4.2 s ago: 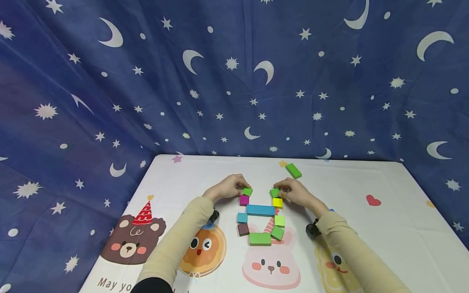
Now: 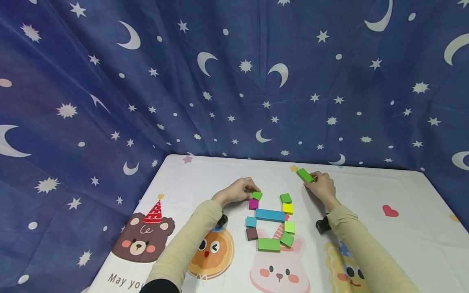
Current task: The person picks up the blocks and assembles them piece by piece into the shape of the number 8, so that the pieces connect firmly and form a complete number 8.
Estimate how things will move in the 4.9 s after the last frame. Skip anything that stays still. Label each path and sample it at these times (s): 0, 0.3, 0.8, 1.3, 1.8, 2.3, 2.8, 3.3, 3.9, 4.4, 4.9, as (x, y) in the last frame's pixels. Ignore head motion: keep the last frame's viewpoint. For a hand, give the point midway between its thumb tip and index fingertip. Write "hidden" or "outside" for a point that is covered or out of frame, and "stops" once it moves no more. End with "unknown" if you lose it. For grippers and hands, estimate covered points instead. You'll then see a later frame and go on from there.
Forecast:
long green rectangular block: (305, 175) (304, 176) (304, 177) (305, 176) (303, 176) (298, 177) (292, 177) (285, 179) (277, 181) (274, 185) (272, 188)
right hand: (308, 179) (309, 180) (309, 180) (309, 179) (306, 179) (302, 179) (295, 180) (289, 182) (280, 184) (276, 187) (274, 189)

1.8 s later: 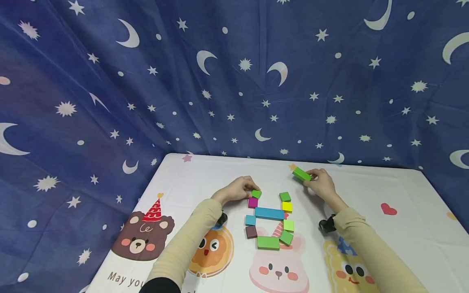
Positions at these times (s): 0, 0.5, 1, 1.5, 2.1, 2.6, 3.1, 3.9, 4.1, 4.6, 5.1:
long green rectangular block: (302, 174) (297, 175) (291, 176) (284, 177) (277, 180) (273, 184) (271, 186) stops
right hand: (305, 177) (301, 178) (294, 178) (288, 180) (279, 183) (275, 186) (273, 188) stops

